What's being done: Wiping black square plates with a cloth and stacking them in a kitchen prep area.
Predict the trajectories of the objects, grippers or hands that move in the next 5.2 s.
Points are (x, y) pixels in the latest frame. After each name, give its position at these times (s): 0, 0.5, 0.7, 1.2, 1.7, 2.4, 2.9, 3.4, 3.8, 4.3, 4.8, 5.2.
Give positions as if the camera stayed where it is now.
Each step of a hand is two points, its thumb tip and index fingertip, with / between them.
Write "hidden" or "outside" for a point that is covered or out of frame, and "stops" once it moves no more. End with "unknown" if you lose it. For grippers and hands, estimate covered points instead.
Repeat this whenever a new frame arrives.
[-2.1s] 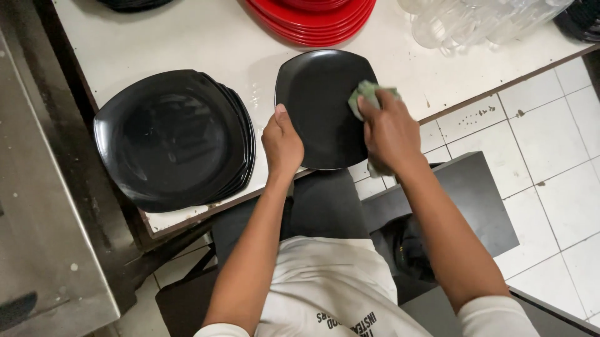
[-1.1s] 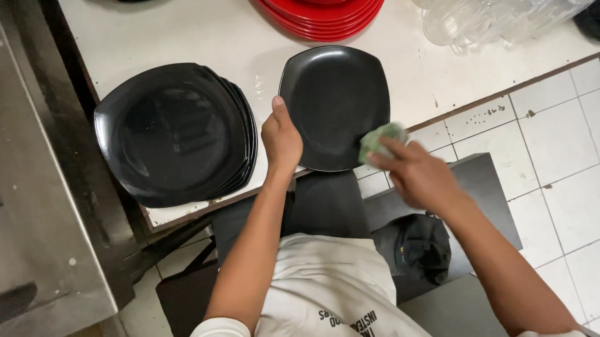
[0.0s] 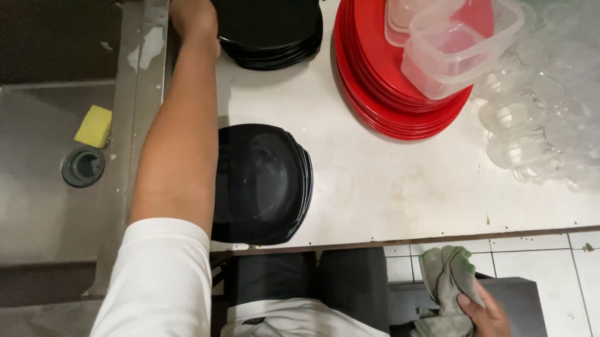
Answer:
green-grey cloth: (448, 288) (445, 284) (445, 290) (451, 310) outside (426, 208) (386, 214) (380, 210) (424, 177) (382, 178) (430, 175) (386, 176)
black square plate: (266, 13) (264, 32) (264, 32) (264, 32) (264, 32) hidden hidden hidden hidden hidden hidden hidden
black square plate: (251, 183) (251, 183) (251, 183) (240, 176) (291, 167) (419, 224) (405, 214) (406, 213) (399, 221) (406, 229) (400, 222) (400, 223)
right hand: (460, 294)/(466, 277) (457, 291)/(464, 277) (458, 294)/(463, 279) (467, 314)/(469, 286) outside/(504, 298) (428, 195)/(440, 182) (382, 252)/(362, 228) (382, 235)/(361, 217) (417, 190)/(416, 168) (372, 207)/(359, 190) (413, 187)/(418, 167) (374, 200)/(368, 179)

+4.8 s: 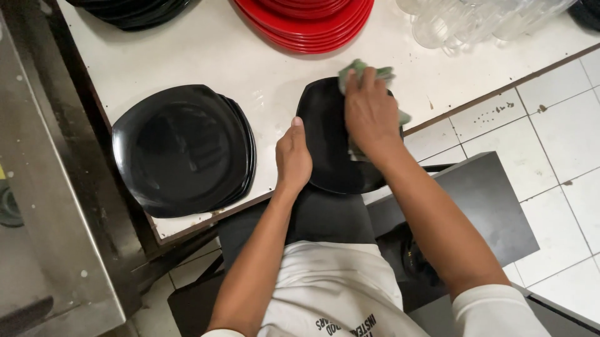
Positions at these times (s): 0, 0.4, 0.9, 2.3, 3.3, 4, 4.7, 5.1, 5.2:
green-grey cloth: (364, 79) (318, 94) (342, 158) (348, 129) (314, 108) (299, 87) (291, 106) (370, 93) (377, 104)
black square plate: (347, 136) (347, 136) (333, 121) (332, 121) (333, 118) (333, 122) (339, 130) (333, 130) (331, 130)
left hand: (294, 123)/(306, 126) (282, 120)/(304, 125) (274, 116)/(297, 125) (276, 123)/(294, 127) (280, 128)/(295, 133) (281, 130)/(297, 138) stops
right hand: (352, 98)/(351, 76) (315, 124)/(303, 104) (360, 188)/(337, 179) (354, 157)/(336, 137) (320, 136)/(304, 127) (311, 111)/(286, 89) (303, 129)/(279, 116) (371, 119)/(355, 96) (379, 131)/(364, 109)

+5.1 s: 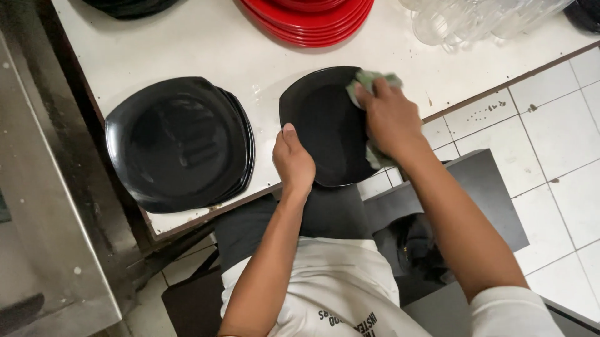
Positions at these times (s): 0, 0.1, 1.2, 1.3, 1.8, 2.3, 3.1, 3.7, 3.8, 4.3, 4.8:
green-grey cloth: (372, 90) (379, 101) (308, 92) (325, 77) (434, 126) (379, 173) (390, 174) (406, 188) (402, 183) (424, 142) (376, 106)
black square plate: (334, 126) (332, 127) (339, 136) (338, 137) (169, 11) outside hidden hidden hidden hidden hidden
black square plate: (175, 144) (175, 144) (175, 144) (175, 144) (175, 144) (175, 144) (166, 147) (162, 131) (155, 122) (255, 73) (357, 116)
left hand: (284, 130)/(297, 132) (283, 130)/(298, 132) (270, 128)/(288, 127) (271, 125)/(286, 136) (37, 17)/(87, 8) outside (153, 113)/(134, 99) (140, 105)/(106, 97) (131, 95)/(97, 82) (207, 34)/(227, 47) (305, 104)/(303, 104)
right hand: (372, 116)/(356, 93) (380, 129)/(365, 106) (312, 115)/(294, 97) (329, 95)/(313, 74) (444, 114)/(453, 87) (389, 171)/(390, 148) (390, 210)/(394, 169) (391, 190)/(404, 167) (389, 183)/(407, 168) (436, 125)/(416, 112) (377, 92)/(382, 72)

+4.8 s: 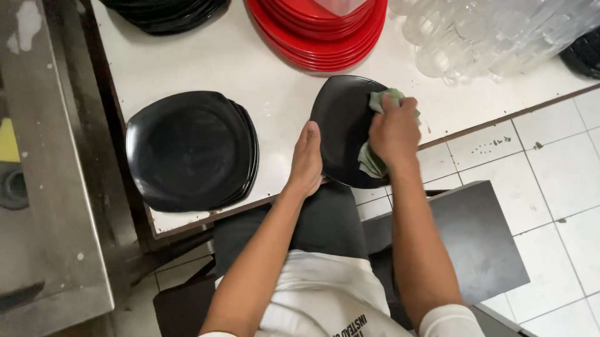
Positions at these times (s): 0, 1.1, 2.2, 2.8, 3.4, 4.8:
green-grey cloth: (378, 126) (356, 83) (346, 82) (342, 164) (369, 95) (315, 127)
black square plate: (356, 132) (341, 129) (346, 137) (336, 129) (341, 131) (339, 137)
left hand: (310, 118)/(310, 119) (290, 120)/(298, 118) (277, 119)/(305, 120) (287, 117)/(301, 119) (296, 124)/(298, 145) (288, 124)/(301, 138)
right hand: (380, 114)/(385, 96) (353, 100)/(349, 75) (338, 110)/(330, 84) (362, 194)/(335, 182) (369, 114)/(357, 98) (316, 158)/(301, 143)

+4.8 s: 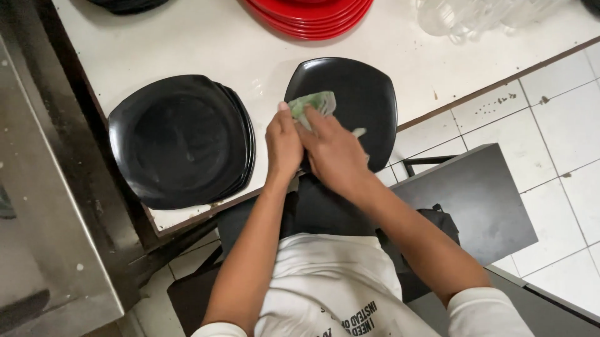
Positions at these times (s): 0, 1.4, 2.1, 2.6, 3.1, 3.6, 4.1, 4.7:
green-grey cloth: (312, 106) (296, 87) (372, 154) (312, 129) (301, 91) (368, 124) (312, 109) (310, 91)
black square plate: (340, 116) (339, 118) (339, 118) (343, 124) (341, 127) (329, 102) (328, 95) (331, 101)
left hand: (283, 105)/(299, 119) (280, 106)/(299, 110) (282, 115)/(299, 128) (271, 107)/(302, 116) (258, 108)/(293, 114) (275, 103)/(288, 108) (269, 98)/(281, 97) (265, 105)/(278, 99)
right hand: (317, 140)/(299, 125) (303, 118)/(283, 105) (363, 182)/(355, 157) (308, 154)/(290, 142) (306, 124)/(286, 106) (380, 156)/(357, 142) (318, 141)/(299, 127) (317, 119)/(298, 104)

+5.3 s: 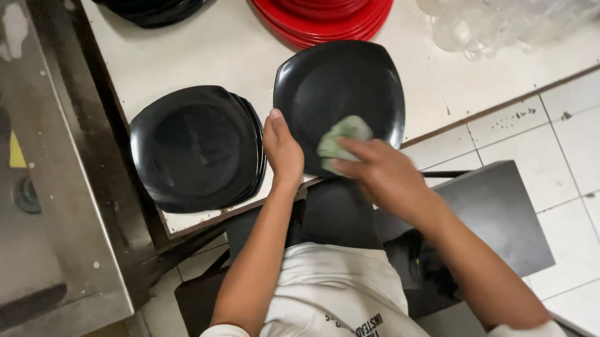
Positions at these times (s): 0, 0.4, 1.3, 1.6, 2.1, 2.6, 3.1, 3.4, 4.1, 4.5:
green-grey cloth: (343, 140) (439, 151) (387, 163) (384, 169) (414, 165) (423, 182) (435, 202) (469, 151) (345, 88) (382, 139)
black square plate: (338, 108) (246, 35) outside outside outside outside outside hidden hidden hidden
black square plate: (194, 148) (194, 148) (194, 148) (194, 148) (194, 148) (182, 144) (172, 102) (341, 100) (365, 118) (360, 112)
left hand: (271, 111)/(291, 115) (150, 77)/(160, 70) outside outside outside (176, 118)/(152, 98) (149, 32)/(140, 29) (288, 61)/(312, 76) (307, 95)/(322, 100) (301, 101)/(317, 108)
right hand: (364, 169)/(336, 161) (448, 146)/(461, 120) (395, 171)/(399, 154) (390, 177)/(396, 158) (429, 175)/(408, 162) unknown

